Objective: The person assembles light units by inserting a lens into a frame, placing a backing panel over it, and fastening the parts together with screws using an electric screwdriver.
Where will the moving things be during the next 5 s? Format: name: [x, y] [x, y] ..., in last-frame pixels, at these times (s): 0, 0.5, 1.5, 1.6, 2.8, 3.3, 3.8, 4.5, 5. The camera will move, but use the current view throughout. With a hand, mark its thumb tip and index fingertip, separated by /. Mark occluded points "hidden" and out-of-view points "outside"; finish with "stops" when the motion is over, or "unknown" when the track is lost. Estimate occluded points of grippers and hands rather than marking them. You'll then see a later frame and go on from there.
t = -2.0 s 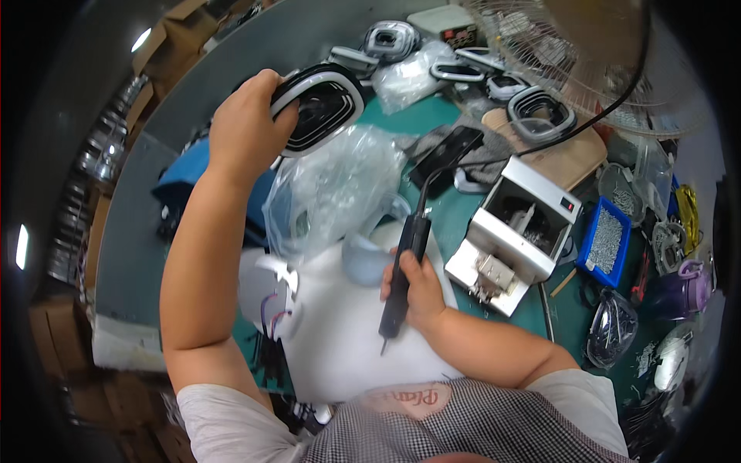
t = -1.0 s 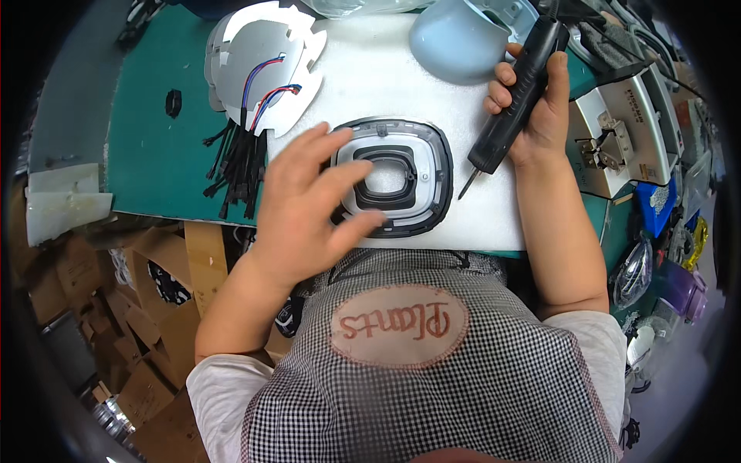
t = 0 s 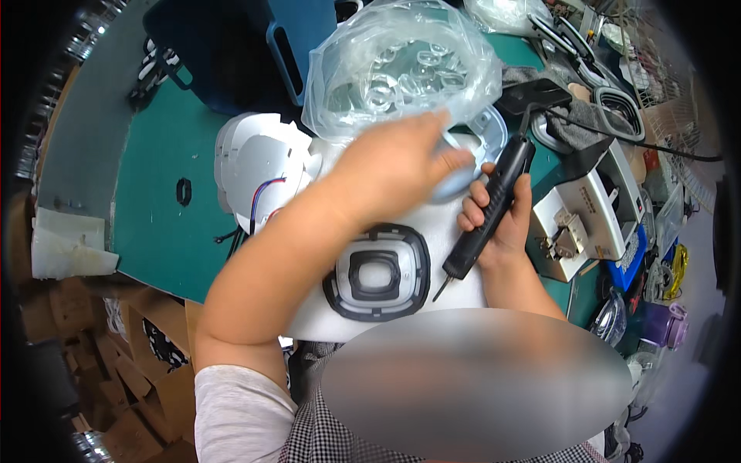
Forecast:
black electric screwdriver: [490, 208] [489, 203] [500, 162] [504, 162] [484, 200] [485, 203] [482, 205] stops
clear lens: hidden hidden hidden hidden [393, 62] [361, 161] [376, 272] stops
left hand: [458, 160]/[441, 121] [402, 67]/[392, 68] [616, 254]/[628, 189] [616, 257]/[628, 194] [403, 68]/[392, 59] [359, 160]/[351, 150] [364, 264]/[359, 262] [379, 307]/[375, 275] [381, 325]/[382, 279]
right hand: [528, 176]/[486, 166] [523, 177]/[481, 166] [483, 161]/[459, 156] [483, 160]/[458, 157] [511, 174]/[472, 168] [513, 169]/[479, 165] [519, 165]/[473, 159] [519, 168]/[471, 159] [521, 171]/[473, 161]

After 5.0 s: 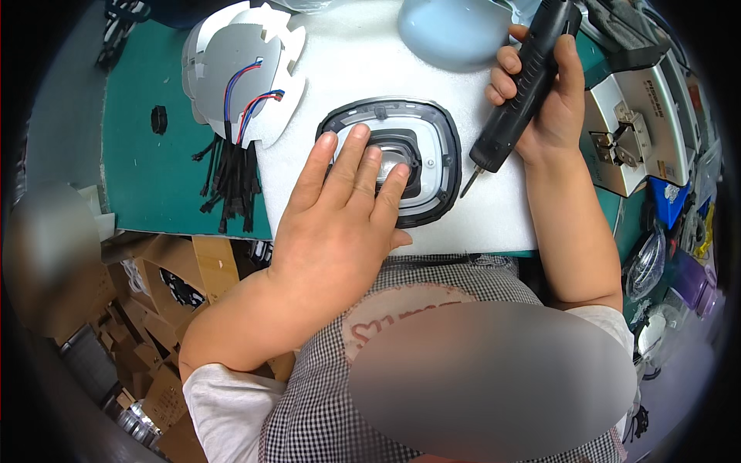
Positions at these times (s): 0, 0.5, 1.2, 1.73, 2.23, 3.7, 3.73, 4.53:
black electric screwdriver: [524, 86] [527, 85] [533, 83] [537, 87] [528, 85] [508, 91] [509, 92] [521, 88]
left hand: [397, 234]/[396, 171] [384, 225]/[401, 167] [338, 161]/[324, 115] [172, 32]/[167, 19] outside [347, 192]/[366, 181] [348, 193]/[366, 182] [372, 190]/[371, 166]
right hand: [572, 44]/[507, 28] [570, 43]/[507, 27] [575, 47]/[519, 33] [576, 52]/[525, 36] [567, 49]/[515, 37] [560, 34]/[509, 31] [559, 34]/[508, 31] [522, 54]/[519, 45]

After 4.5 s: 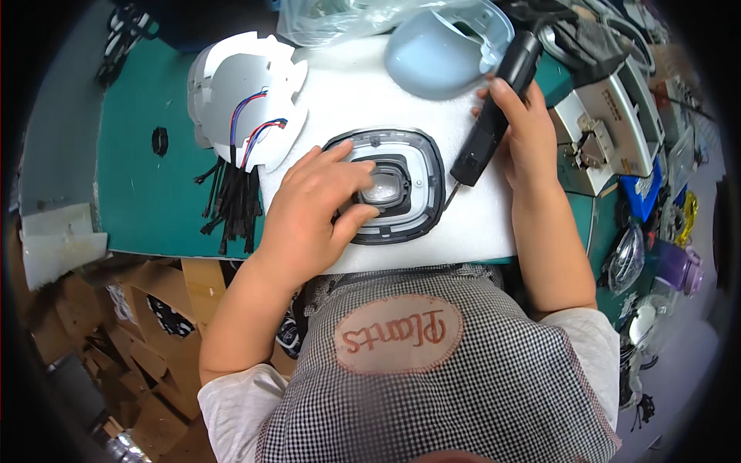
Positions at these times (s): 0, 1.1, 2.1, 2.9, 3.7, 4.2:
left hand: [367, 207]/[366, 185] [380, 215]/[384, 168] [370, 209]/[374, 164] [370, 205]/[371, 159] [371, 210]/[370, 167] [372, 210]/[372, 169]
right hand: [493, 80]/[491, 71] [399, 219]/[399, 164] [388, 207]/[390, 164] [389, 199]/[388, 164] [388, 206]/[381, 171] [388, 206]/[385, 175]

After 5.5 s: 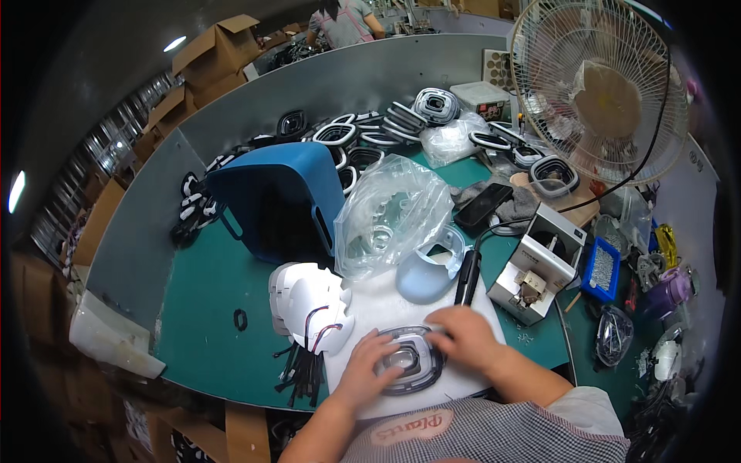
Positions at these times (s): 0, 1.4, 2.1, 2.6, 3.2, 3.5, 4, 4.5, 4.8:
black electric screwdriver: [465, 289] [508, 281] [497, 276] stops
clear lens: hidden hidden hidden hidden [370, 229] [371, 283] [366, 318] hidden hidden
left hand: [399, 373]/[397, 348] [400, 372]/[395, 345] [366, 248]/[367, 240] [385, 240]/[381, 226] [377, 232]/[371, 216] [385, 279]/[381, 260] [371, 311]/[370, 305] [368, 240]/[342, 217] [295, 284]/[277, 268]
right hand: [430, 338]/[429, 323] [520, 276]/[502, 232] [508, 268]/[492, 238] [506, 267]/[491, 240] [499, 263]/[487, 241] [500, 261]/[488, 241] [504, 256]/[488, 239] stops

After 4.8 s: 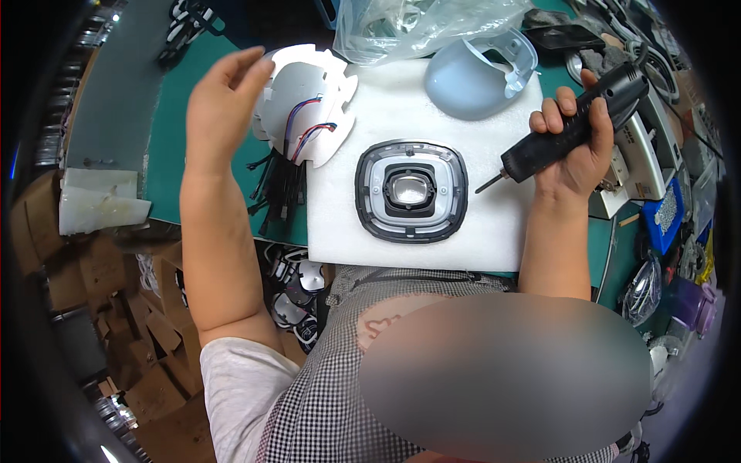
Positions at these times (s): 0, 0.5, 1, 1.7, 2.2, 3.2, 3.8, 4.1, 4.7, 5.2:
black electric screwdriver: [574, 123] [575, 122] [575, 118] [570, 120] [568, 115] [696, 268] [684, 256] [679, 256] [668, 184] [629, 208]
white backing panel with wires: [293, 97] [298, 90] [268, 76] [80, 195] [92, 192] [118, 186] [163, 140] [174, 137] [246, 131] [361, 179]
small silver screw: hidden hidden hidden hidden hidden hidden hidden hidden [555, 189] [511, 201]
left hand: [270, 64]/[253, 50] [336, 111]/[272, 77] [307, 89]/[254, 66] [107, 200]/[67, 196] unknown
right hand: [605, 106]/[582, 71] [601, 105]/[581, 74] [596, 100]/[577, 70] [622, 130]/[572, 82] [623, 129]/[568, 81] unknown

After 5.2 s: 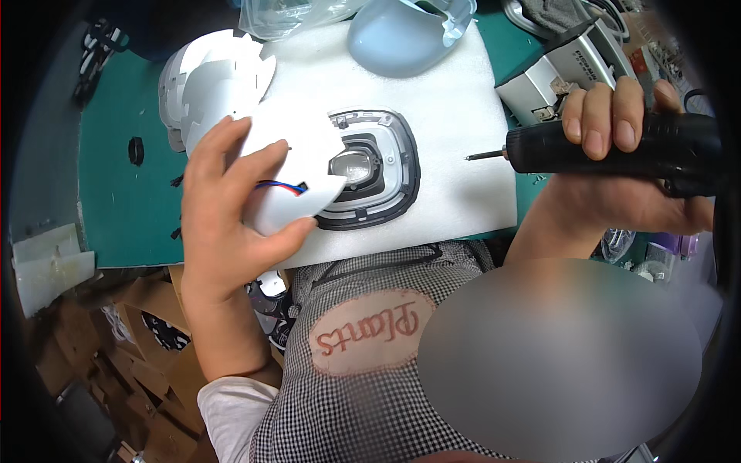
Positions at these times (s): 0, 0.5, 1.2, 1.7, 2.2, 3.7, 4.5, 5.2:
black electric screwdriver: [614, 148] [563, 138] [537, 98] [517, 100] [600, 100] [654, 238] [656, 219] [647, 205]
white backing panel with wires: [289, 168] [361, 163] [362, 168] [361, 166] [361, 164] [348, 159] stops
small silver screw: [470, 157] [414, 171] [380, 159] [374, 161] hidden [370, 161] hidden hidden
left hand: [297, 216]/[278, 149] [352, 224]/[358, 169] [353, 226]/[362, 171] [361, 221]/[367, 174] [358, 223]/[362, 173] [364, 226]/[353, 160] [475, 184]/[474, 193] [450, 239]/[464, 168]
right hand: [704, 243]/[664, 86] [693, 273]/[621, 39] [657, 250]/outside [632, 226]/[456, 29] [674, 223]/[579, 41] [663, 316]/[683, 214] [690, 292]/[697, 192] unknown

